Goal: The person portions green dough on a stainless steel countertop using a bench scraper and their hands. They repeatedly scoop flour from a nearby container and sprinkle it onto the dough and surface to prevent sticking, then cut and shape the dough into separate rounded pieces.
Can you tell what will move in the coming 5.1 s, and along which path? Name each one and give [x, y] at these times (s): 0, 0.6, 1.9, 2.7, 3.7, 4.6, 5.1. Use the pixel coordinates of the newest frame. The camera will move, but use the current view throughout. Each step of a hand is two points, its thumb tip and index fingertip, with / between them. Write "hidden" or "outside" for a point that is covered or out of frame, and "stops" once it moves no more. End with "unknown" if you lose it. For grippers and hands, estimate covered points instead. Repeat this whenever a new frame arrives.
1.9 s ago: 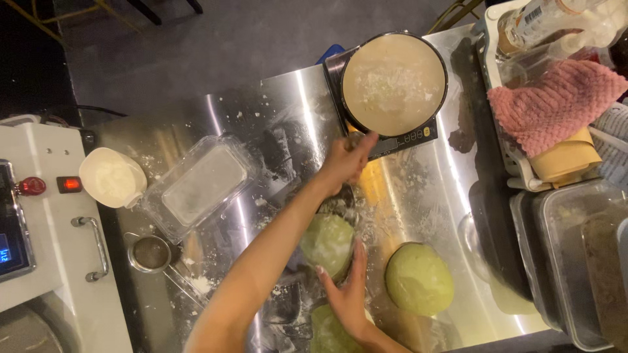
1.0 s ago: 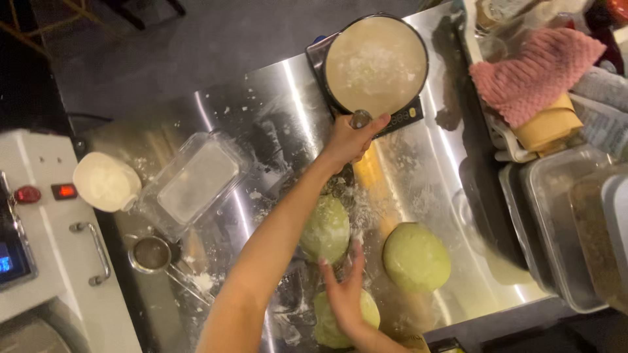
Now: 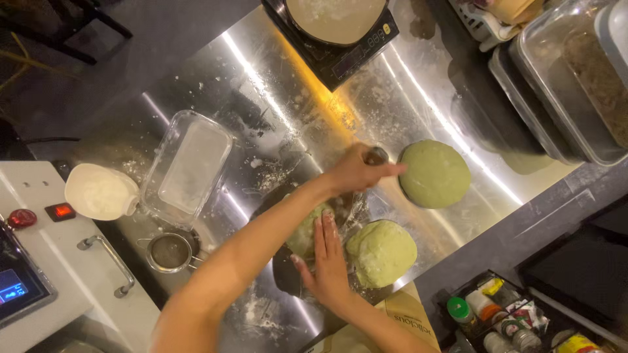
metal dough scraper: [357, 186] [356, 175] [388, 202] [242, 254] [357, 342] [310, 254] [301, 274]
floured green dough ball: [308, 229] [316, 219] [313, 221] [314, 213] [310, 239] [301, 199] [299, 190]
left hand: [401, 169]/[376, 178] [398, 154]/[372, 161] [439, 200]/[430, 199] [179, 288]/[204, 282] outside [323, 280]/[307, 269] [305, 316]/[294, 305]
right hand: [297, 255]/[322, 217] [303, 249]/[324, 217] [339, 274]/[339, 262] [330, 205]/[343, 173] [314, 238]/[292, 222] [305, 222]/[280, 191] [324, 169]/[310, 148]

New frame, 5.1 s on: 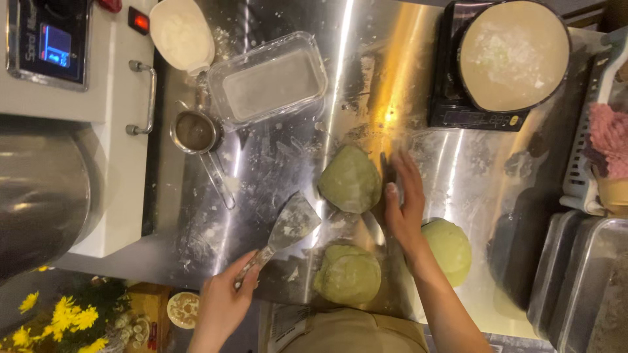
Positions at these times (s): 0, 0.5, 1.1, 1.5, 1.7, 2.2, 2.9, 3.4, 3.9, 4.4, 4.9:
metal dough scraper: [281, 235] [322, 215] [297, 219] [332, 204] [347, 198] [284, 232] [265, 253] [292, 266] [276, 261] [302, 259] [308, 269]
floured green dough ball: [350, 180] [364, 176] [381, 174] [382, 175] [394, 171] [326, 198] [319, 218] [315, 211] [327, 204] [314, 206] [308, 205]
left hand: [256, 270]/[253, 251] [304, 238]/[302, 218] [269, 249]/[264, 233] [315, 224]/[316, 204] [330, 214]/[330, 196] [262, 252]/[261, 238] [229, 288]/[232, 268] [281, 294]/[279, 274] [252, 301]/[250, 278] [289, 293]/[287, 274] [295, 315]/[295, 295]
right hand: [387, 187]/[392, 161] [344, 199]/[362, 158] [381, 190]/[398, 152] [383, 180]/[398, 146] [390, 178]/[409, 143] [322, 213]/[333, 180] [369, 238]/[374, 216] [299, 234]/[305, 198] [334, 208]/[354, 170] [328, 209]/[336, 182] [365, 207]/[364, 184]

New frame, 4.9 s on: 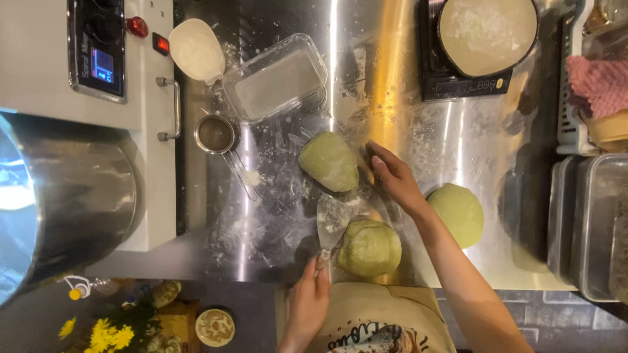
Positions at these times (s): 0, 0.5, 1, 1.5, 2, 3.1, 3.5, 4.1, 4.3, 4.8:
metal dough scraper: [330, 231] [357, 231] [369, 233] [346, 217] [258, 202] [276, 135] [296, 133] [307, 134] [295, 146] [340, 180]
floured green dough ball: [330, 162] [330, 162] [330, 162] [330, 162] [330, 162] [322, 140] [348, 143] [353, 152] [358, 156] [354, 149]
left hand: [324, 273]/[320, 258] [372, 274]/[363, 262] [394, 263]/[372, 249] [364, 248]/[348, 237] [243, 241]/[238, 228] [217, 116]/[238, 139] [249, 111]/[268, 137] [258, 97]/[270, 127] [296, 116]/[296, 141] [375, 262]/[368, 256]
right hand: [375, 160]/[371, 143] [391, 174]/[384, 156] [391, 178]/[382, 162] [362, 173]/[358, 155] [351, 158]/[349, 140] [309, 148]/[337, 114] [330, 152]/[340, 123] [346, 155]/[380, 126] [350, 156]/[384, 127] [379, 155]/[382, 133]

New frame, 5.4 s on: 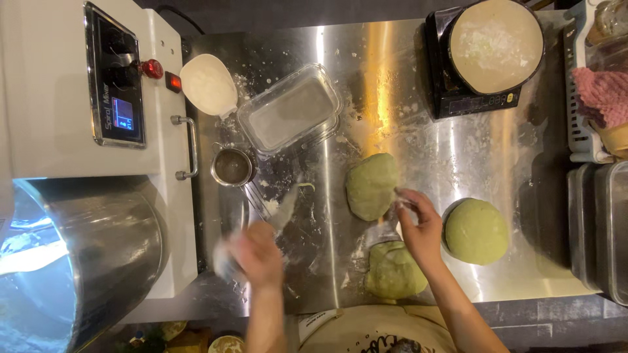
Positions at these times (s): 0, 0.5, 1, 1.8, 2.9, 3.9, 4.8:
metal dough scraper: [270, 224] [297, 187] [314, 166] [435, 136] [310, 177] [282, 247] [309, 244]
floured green dough ball: [373, 186] [370, 189] [374, 185] [381, 184] [355, 211] [345, 211] [382, 189]
left hand: [239, 231]/[252, 249] [237, 171]/[256, 194] [274, 157]/[281, 186] [506, 68]/[463, 105] [239, 171]/[267, 185] [258, 278]/[253, 260] [280, 278]/[275, 260]
right hand: [399, 206]/[399, 191] [359, 196]/[391, 166] [355, 201]/[397, 170] [357, 200]/[403, 171] [379, 211]/[388, 185] [350, 216]/[369, 181] [370, 213]/[395, 170]

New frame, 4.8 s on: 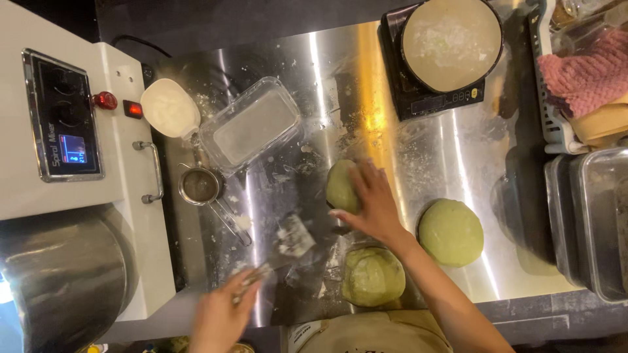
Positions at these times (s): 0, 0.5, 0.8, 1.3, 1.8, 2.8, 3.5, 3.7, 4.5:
metal dough scraper: [282, 251] [326, 167] [359, 129] [379, 124] [365, 154] [300, 222] [279, 289] [282, 296] [326, 243]
floured green dough ball: [346, 187] [350, 190] [351, 195] [349, 192] [352, 201] [348, 201] [348, 201] [348, 201] [349, 190]
left hand: [254, 288]/[250, 270] [247, 151]/[276, 151] [337, 42]/[354, 83] [392, 40]/[392, 82] [364, 78]/[367, 113] [265, 281]/[276, 254] [251, 324]/[258, 315] [268, 334]/[260, 321] [319, 265]/[318, 256]
right hand: [335, 212]/[351, 168] [397, 208]/[397, 191] [389, 211]/[399, 193] [386, 214]/[398, 199] [388, 216]/[395, 199] [431, 223]/[430, 207] [344, 222]/[338, 189] [341, 216]/[331, 187] [349, 228]/[350, 177]

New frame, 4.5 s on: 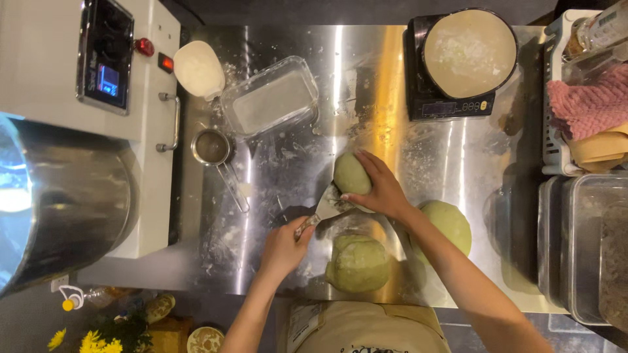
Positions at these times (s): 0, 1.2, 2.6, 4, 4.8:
metal dough scraper: [322, 210] [365, 214] [266, 219] [284, 207] [243, 249]
floured green dough ball: [352, 175] [389, 164] [310, 187] [301, 170] [282, 208]
left hand: [311, 228]/[311, 220] [355, 245]/[346, 233] [256, 237]/[251, 226] [275, 233]/[274, 219] [232, 274]/[227, 269]
right hand: [347, 200]/[357, 152] [396, 141]/[403, 117] [289, 212]/[291, 181] [297, 182]/[300, 145] [274, 233]/[269, 203]

